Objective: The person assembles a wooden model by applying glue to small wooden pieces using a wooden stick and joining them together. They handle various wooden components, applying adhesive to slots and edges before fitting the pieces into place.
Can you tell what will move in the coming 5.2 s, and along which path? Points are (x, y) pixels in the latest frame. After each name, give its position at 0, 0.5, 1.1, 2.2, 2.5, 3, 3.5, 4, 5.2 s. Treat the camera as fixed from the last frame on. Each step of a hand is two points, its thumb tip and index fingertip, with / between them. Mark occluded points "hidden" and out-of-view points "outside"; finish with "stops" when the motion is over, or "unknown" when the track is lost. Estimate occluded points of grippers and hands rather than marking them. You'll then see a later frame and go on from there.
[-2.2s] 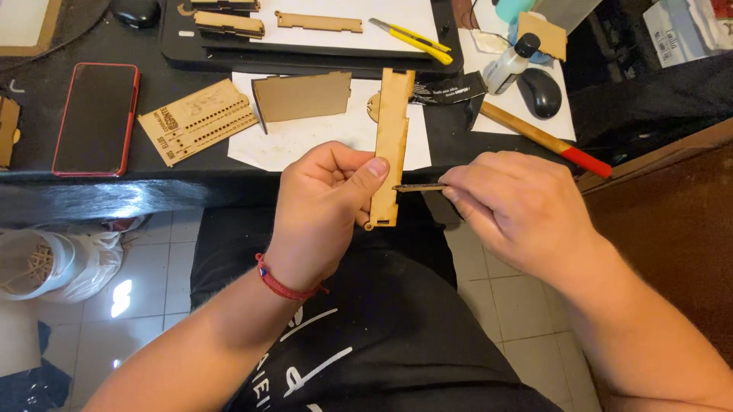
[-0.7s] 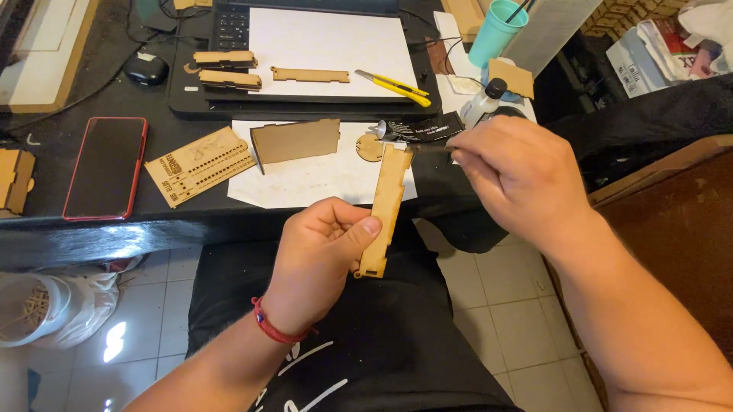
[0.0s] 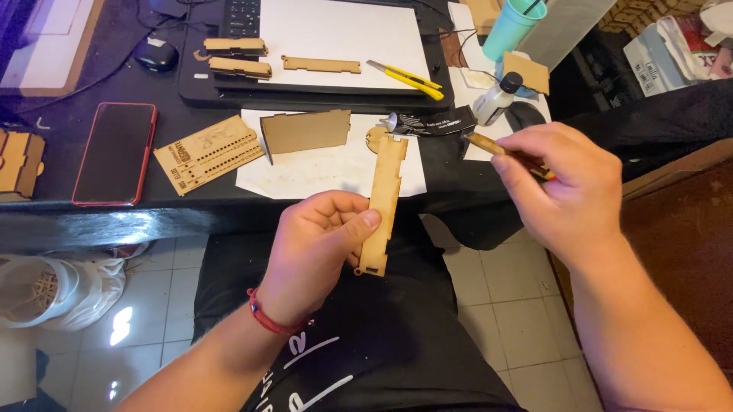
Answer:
notched wooden strip with loop: (383, 206) (369, 190) (355, 175) (281, 171) (287, 143) (300, 128) (325, 148) (321, 146) (314, 125)
thin wooden glue stick: (504, 153) (448, 182) (448, 170) (411, 156) (410, 145) (405, 131) stops
left hand: (377, 218)/(377, 216) (368, 204)/(366, 204) (355, 191)/(351, 191) (287, 189)/(281, 185) (285, 163)/(273, 157) (276, 116)/(276, 124) (264, 126)/(240, 108) (279, 131)/(261, 104) (277, 122)/(270, 107)
right hand: (498, 152)/(500, 146) (444, 182)/(439, 176) (444, 172)/(439, 166) (416, 148)/(412, 135) (425, 123)/(420, 121) (352, 162)/(348, 167) (370, 138)/(373, 157) (364, 134)/(361, 149) (364, 131)/(363, 150)

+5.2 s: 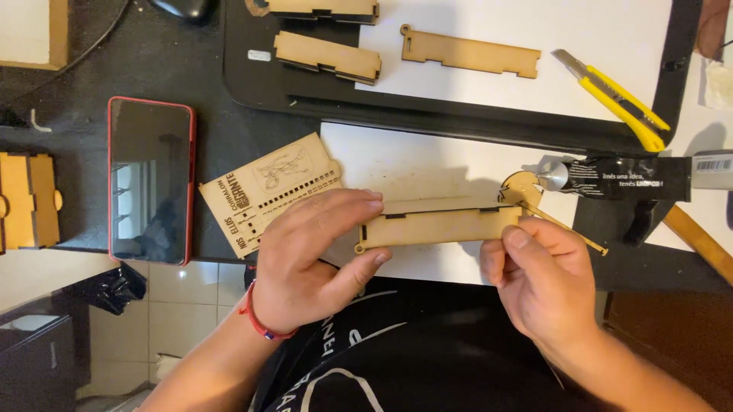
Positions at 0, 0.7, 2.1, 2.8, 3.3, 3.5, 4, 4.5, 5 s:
notched wooden strip with loop: (439, 227) (466, 225) (473, 220) (437, 222) (396, 227) (388, 229) (380, 225) (382, 225) (385, 230)
left hand: (387, 249)/(377, 208) (434, 246)/(470, 200) (463, 227)/(470, 194) (386, 261)/(356, 163) (367, 233)/(363, 176) (366, 233)/(363, 180) (375, 269)/(363, 182) (382, 269)/(379, 204) (365, 233)/(376, 206)
right hand: (512, 233)/(500, 263) (508, 233)/(496, 266) (527, 217)/(531, 205) (505, 227)/(506, 195) (400, 253)/(403, 214) (402, 240)/(394, 217) (399, 239)/(392, 211) (404, 238)/(395, 206) (405, 242)/(398, 212)

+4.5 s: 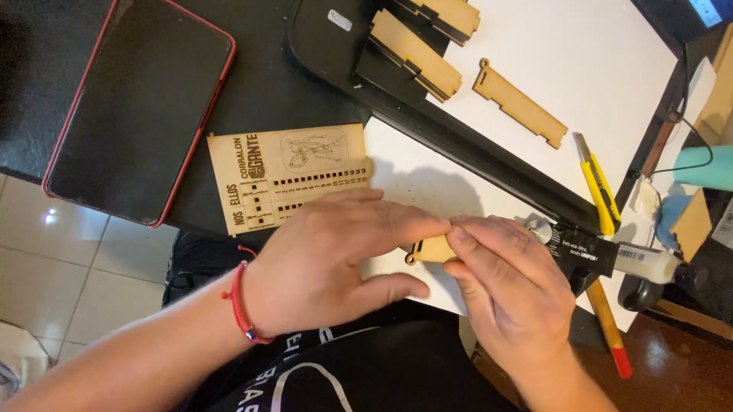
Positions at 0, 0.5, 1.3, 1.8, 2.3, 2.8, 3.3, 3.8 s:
notched wooden strip with loop: (435, 248) (435, 250) (428, 250) (433, 258) (454, 259) (477, 259) (481, 272) (531, 282)
left hand: (425, 292)/(447, 228) (411, 251)/(445, 229) (379, 244)/(447, 193) (395, 236)/(455, 225) (447, 236)/(453, 229) (445, 230)/(448, 234) (440, 240)/(443, 237) (442, 230)/(441, 226)
right hand: (448, 266)/(452, 232) (445, 268)/(451, 239) (444, 267)/(445, 241) (441, 269)/(444, 241) (442, 261)/(448, 236) (448, 261)/(454, 233) (443, 266)/(459, 233) outside/(724, 240)

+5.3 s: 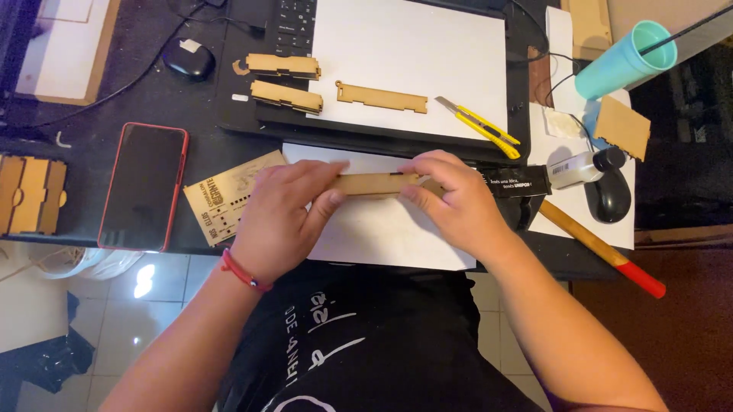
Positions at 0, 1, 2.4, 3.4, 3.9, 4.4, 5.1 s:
notched wooden strip with loop: (376, 183) (361, 192) (370, 193) (370, 193) (370, 193) (370, 193) (378, 188)
left hand: (340, 189)/(347, 169) (256, 226)/(275, 149) outside/(69, 357) outside/(24, 405) (123, 359)/(116, 329) (226, 376)/(194, 329) (348, 207)/(346, 191)
right hand: (403, 187)/(400, 170) (402, 205)/(407, 171) outside outside/(58, 288) (138, 332)/(130, 292) outside/(150, 336) (402, 276)/(399, 239)

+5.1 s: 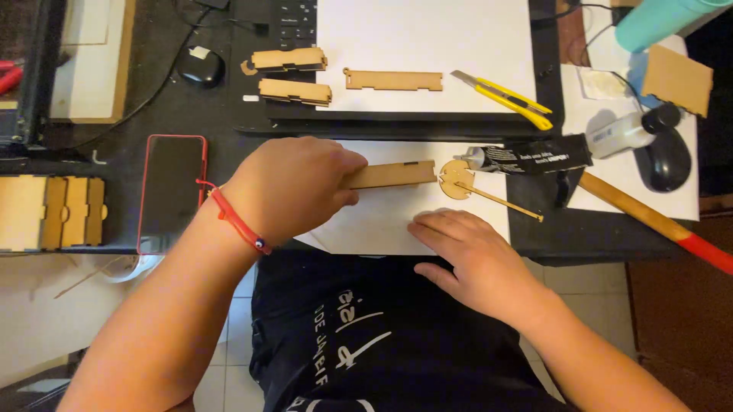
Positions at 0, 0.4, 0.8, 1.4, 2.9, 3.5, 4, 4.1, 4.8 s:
notched wooden strip with loop: (385, 176) (321, 177) (326, 184) (374, 218) (377, 212) stops
wooden panel with side wall: (385, 188) (347, 119) (356, 149) (371, 208) (377, 201) (375, 199) (369, 202) (370, 202) (377, 202)
left hand: (354, 198)/(351, 182) (309, 171)/(308, 122) (381, 212)/(373, 173) (344, 215)/(336, 170) (344, 201)/(358, 189) (343, 206)/(359, 178) (346, 206)/(355, 199) (343, 208)/(356, 199) (337, 217)/(336, 172)
right hand: (417, 267)/(412, 228) (415, 256)/(411, 216) (401, 210)/(410, 178) (417, 224)/(413, 199) (426, 219)/(420, 194) (430, 212)/(419, 182) (425, 205)/(413, 196) (426, 206)/(412, 196) (503, 218)/(491, 211)

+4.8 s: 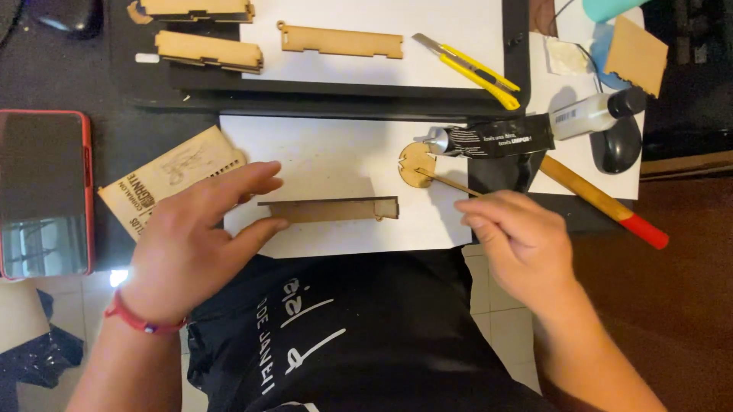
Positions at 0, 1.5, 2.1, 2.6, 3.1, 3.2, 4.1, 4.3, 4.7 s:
notched wooden strip with loop: (328, 214) (354, 212) (330, 210) stops
wooden panel with side wall: (329, 203) (361, 202) (335, 198) stops
notched wooden strip with loop: (341, 42) (341, 42) (341, 42) (341, 42) (341, 42) (341, 42) (337, 43) (333, 15) (497, 16)
left hand: (280, 223)/(275, 167) (341, 218)/(335, 229) (238, 217)/(251, 159) unknown
right hand: (471, 218)/(458, 210) (332, 302)/(324, 237) (363, 292)/(353, 266) outside/(37, 320) outside outside (378, 52)/(378, 53) (371, 46)/(388, 48) (492, 66)/(515, 81)

